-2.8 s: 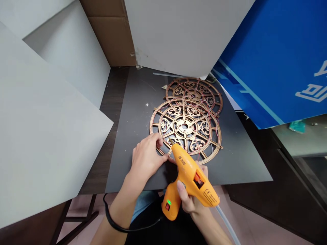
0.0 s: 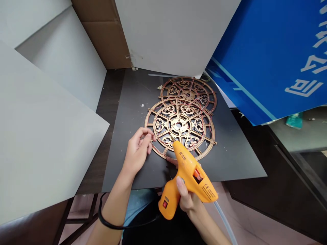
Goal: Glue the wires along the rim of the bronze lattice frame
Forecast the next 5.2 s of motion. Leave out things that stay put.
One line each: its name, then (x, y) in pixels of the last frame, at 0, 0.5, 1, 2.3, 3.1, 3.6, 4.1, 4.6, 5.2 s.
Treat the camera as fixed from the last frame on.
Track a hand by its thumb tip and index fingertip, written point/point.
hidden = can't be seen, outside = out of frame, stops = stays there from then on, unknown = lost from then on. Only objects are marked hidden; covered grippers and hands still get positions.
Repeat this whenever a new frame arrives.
orange hot glue gun: (195, 177) (216, 184) (244, 182) (214, 191) (215, 194) (214, 195) (215, 194) (216, 197) (229, 197)
left hand: (152, 134)/(154, 136) (146, 146)/(146, 150) (162, 165)/(168, 163) (161, 160)/(170, 157) stops

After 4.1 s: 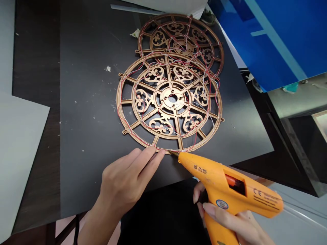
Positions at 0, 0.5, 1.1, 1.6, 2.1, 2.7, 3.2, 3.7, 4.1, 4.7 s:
orange hot glue gun: (226, 191) (227, 192) (252, 200) hidden hidden (261, 135) (250, 160) (245, 164) (250, 157) (249, 158)
right hand: (203, 204)/(194, 205) (204, 203)/(193, 195) (239, 223)/(212, 201) unknown

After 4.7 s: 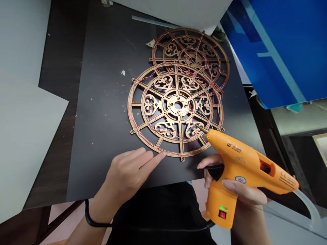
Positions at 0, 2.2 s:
right hand: (227, 182)/(214, 159) (221, 177)/(212, 157)

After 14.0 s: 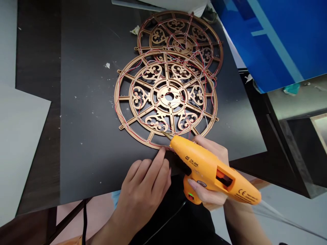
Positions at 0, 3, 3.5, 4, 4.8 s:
orange hot glue gun: (207, 171) hidden (199, 166) (196, 167) (191, 173)
left hand: (167, 168)/(168, 160) (165, 163)/(166, 158) (160, 163)/(161, 164) (157, 165)/(158, 165) (153, 161)/(156, 168)

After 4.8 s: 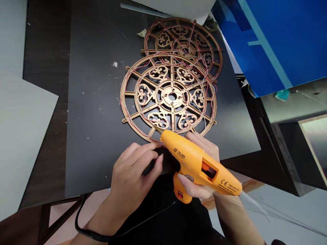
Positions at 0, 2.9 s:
left hand: (159, 156)/(161, 162) (141, 145)/(140, 137)

